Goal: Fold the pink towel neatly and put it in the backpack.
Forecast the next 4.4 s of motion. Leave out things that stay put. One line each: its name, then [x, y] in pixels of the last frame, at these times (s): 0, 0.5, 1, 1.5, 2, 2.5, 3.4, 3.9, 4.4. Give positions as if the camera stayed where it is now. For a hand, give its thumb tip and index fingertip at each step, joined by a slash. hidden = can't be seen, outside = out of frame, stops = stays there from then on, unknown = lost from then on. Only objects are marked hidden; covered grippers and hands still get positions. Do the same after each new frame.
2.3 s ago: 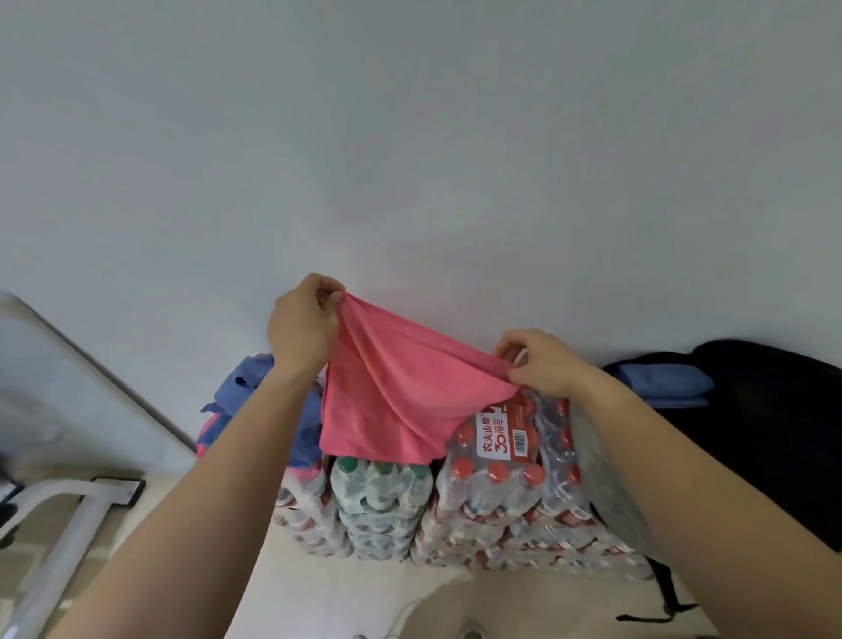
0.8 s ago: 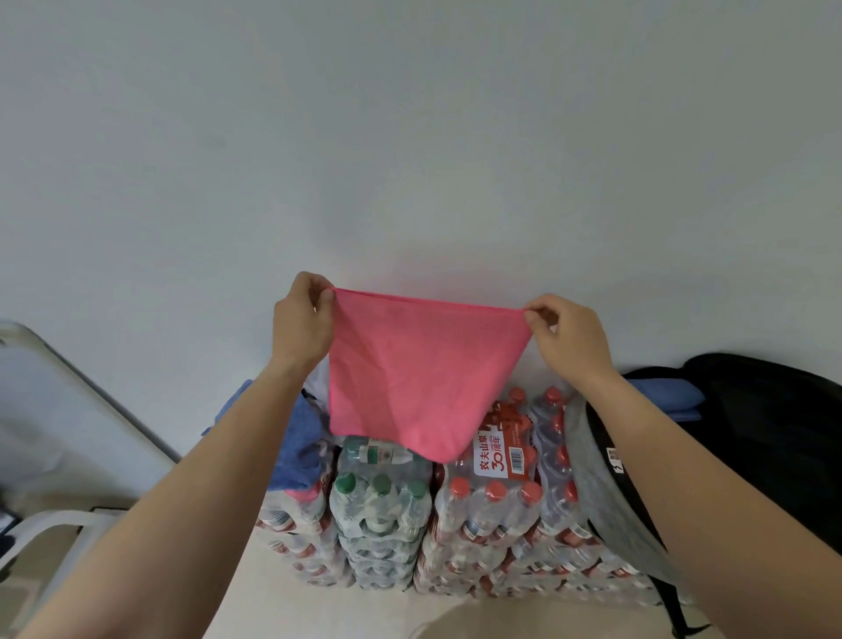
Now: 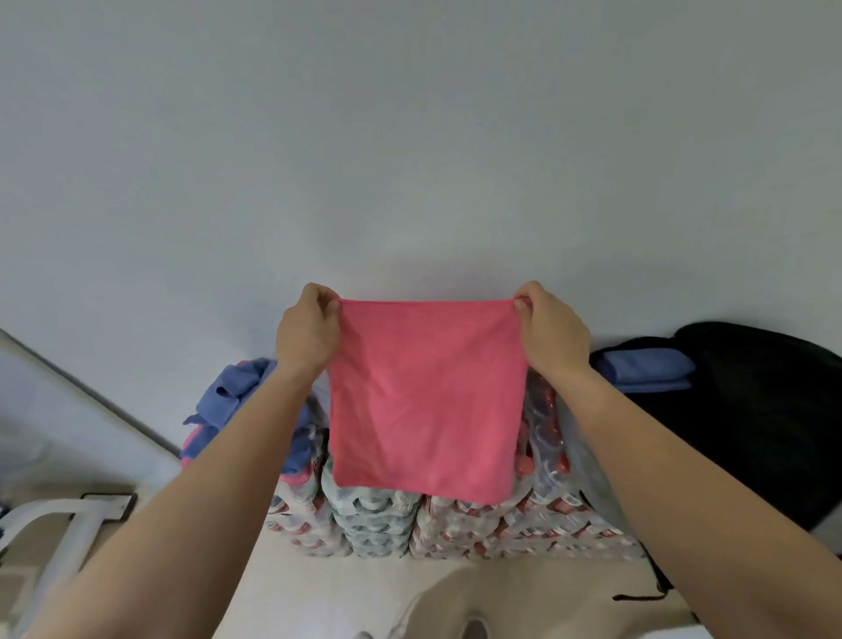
pink towel: [426, 395] [429, 392] [430, 410] [431, 403] [429, 410] [429, 410] [431, 411] [432, 411] [425, 414]
left hand: [329, 301]/[332, 301] [342, 347]/[346, 351] [348, 388]/[349, 384] [350, 368]/[359, 361] [346, 420]/[359, 411] [345, 429]/[361, 419] [385, 426]/[381, 411] [427, 425]/[411, 382] [376, 395]/[380, 369]
right hand: [524, 299]/[519, 308] [512, 338]/[504, 354] [507, 378]/[505, 394] [508, 369]/[502, 374] [510, 432]/[518, 421] [506, 455]/[493, 444] [470, 406]/[470, 387] [446, 428]/[457, 380] [438, 434]/[437, 387]

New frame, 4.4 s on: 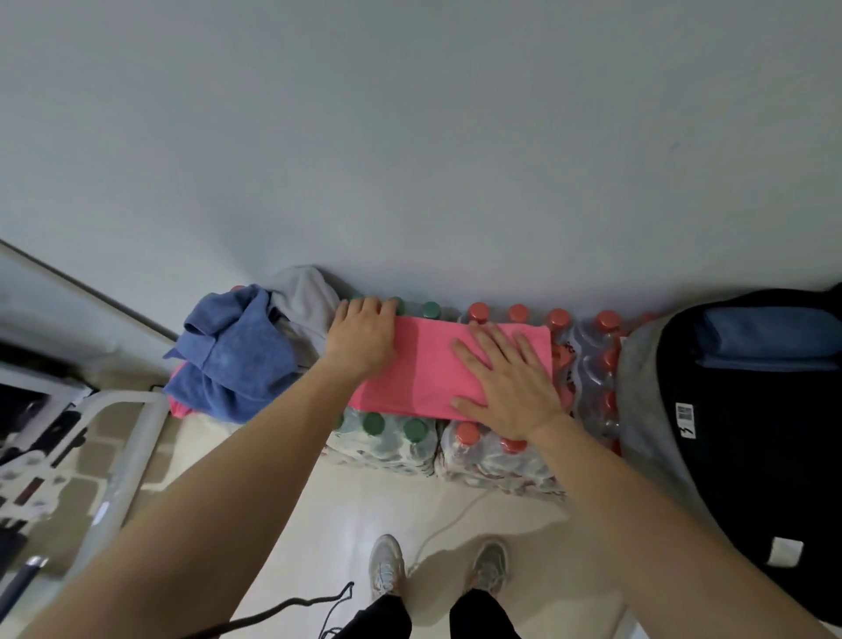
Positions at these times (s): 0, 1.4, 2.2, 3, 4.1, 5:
pink towel: [441, 368] [514, 386] [503, 373] [502, 385] [507, 380] [506, 396]
left hand: [383, 340]/[391, 307] [547, 323]/[524, 330] [499, 374]/[496, 333] [472, 362]/[463, 353] [467, 347]/[473, 326] [464, 411]/[464, 398]
right hand: [452, 397]/[459, 336] [541, 424]/[545, 389] [516, 365]/[523, 321] [511, 371]/[520, 342] [558, 360]/[544, 336] [527, 394]/[562, 405]

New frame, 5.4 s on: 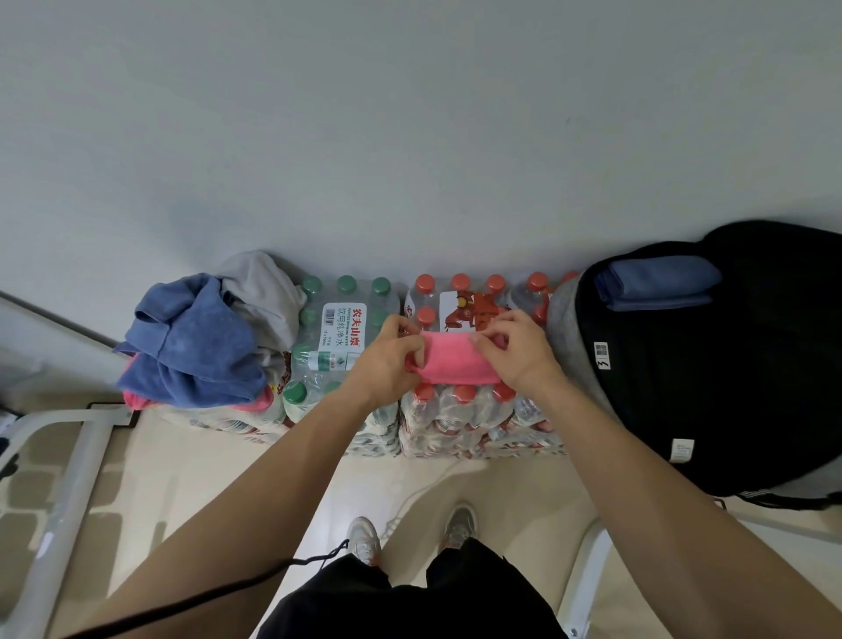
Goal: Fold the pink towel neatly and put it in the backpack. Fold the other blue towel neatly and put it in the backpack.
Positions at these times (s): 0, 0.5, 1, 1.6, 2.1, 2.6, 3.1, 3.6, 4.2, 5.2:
pink towel: [455, 358] [448, 363] [461, 369] [467, 375] [451, 366] [573, 327] [649, 347] [658, 340] [648, 326] [668, 312]
left hand: [417, 377]/[417, 369] [442, 326]/[425, 336] [461, 322]/[440, 326] [453, 319]/[443, 325] [449, 365]/[427, 344] [569, 324]/[557, 284] [651, 349]/[641, 323] [659, 313]/[654, 298] [641, 321]/[645, 281] [528, 288]/[517, 265]
right hand: [471, 339]/[479, 345] [459, 353]/[467, 325] [475, 315]/[475, 309] [480, 319]/[481, 306] [457, 359]/[472, 352] [612, 339]/[648, 317] [713, 352]/[731, 329] [649, 388]/[672, 340] [655, 313]/[665, 275] [556, 303]/[565, 253]

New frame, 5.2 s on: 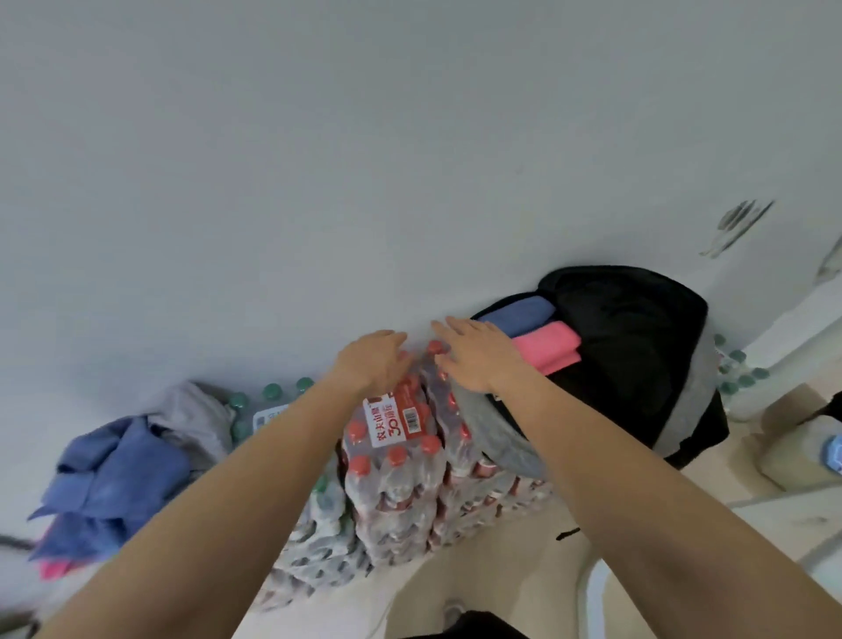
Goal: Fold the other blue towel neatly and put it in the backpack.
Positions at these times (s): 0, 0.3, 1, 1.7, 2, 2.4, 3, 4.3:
blue towel with logo: [108, 485] [108, 485] [147, 477] [111, 504] [93, 476] [124, 428] [218, 326] [293, 373]
left hand: [413, 348]/[403, 335] [242, 418]/[240, 415] [65, 504]/[56, 501] outside outside outside outside [152, 313]/[167, 316]
right hand: [438, 355]/[435, 318] [302, 408]/[291, 366] [130, 496]/[124, 443] [5, 465]/[35, 463] [54, 392]/[39, 402] [153, 327]/[137, 331] [291, 257]/[277, 249] [335, 314]/[331, 320]

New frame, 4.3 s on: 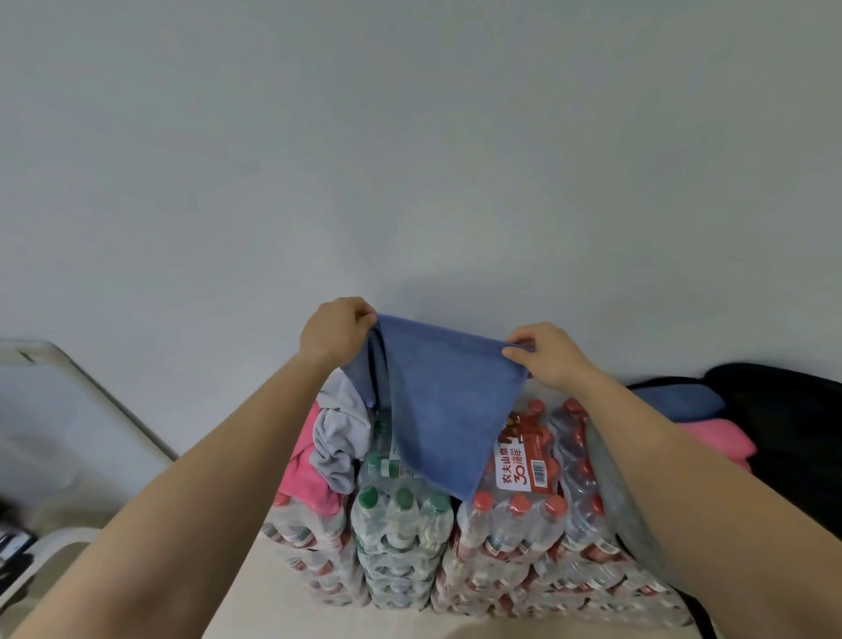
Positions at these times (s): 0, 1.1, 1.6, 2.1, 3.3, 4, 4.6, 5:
blue towel with logo: [445, 393] [400, 403] [401, 404] [401, 404] [362, 392] [372, 395] [379, 394] [411, 365]
left hand: [367, 314]/[374, 319] [394, 427]/[397, 409] [376, 425]/[377, 401] [388, 428]/[381, 413] [264, 333]/[285, 320] [273, 333]/[294, 319] [274, 331]/[299, 318] [295, 301]/[310, 298]
right hand: [509, 352]/[504, 357] [404, 431]/[404, 421] [398, 433]/[395, 426] [396, 435]/[388, 427] [487, 354]/[473, 348] [497, 358]/[475, 362] [494, 352]/[494, 354] [521, 293]/[512, 293]

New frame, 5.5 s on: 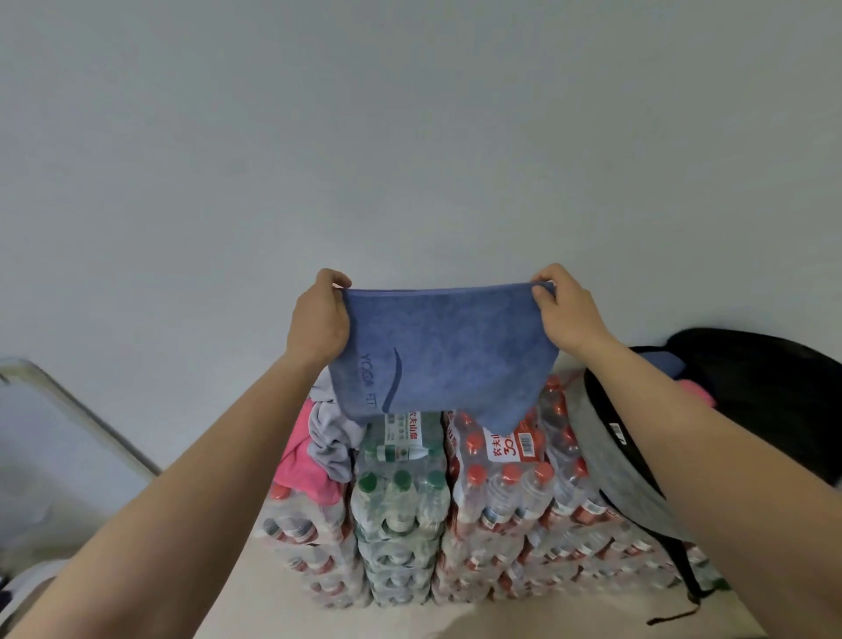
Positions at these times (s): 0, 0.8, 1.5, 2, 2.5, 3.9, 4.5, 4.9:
blue towel with logo: [441, 352] [448, 386] [445, 409] [453, 414] [454, 417] [448, 431] [449, 411] [491, 427]
left hand: [327, 292]/[340, 282] [366, 339]/[372, 344] [374, 427]/[380, 420] [394, 382]/[401, 368] [402, 392]/[393, 394] [398, 417]/[380, 399] [431, 358]/[420, 358] [508, 393]/[495, 388]
right hand: [539, 288]/[532, 289] [522, 332]/[517, 346] [512, 437]/[513, 423] [508, 389]/[516, 382] [519, 394]/[522, 381] [465, 448]/[458, 402] [444, 444]/[448, 399] [524, 455]/[524, 427]

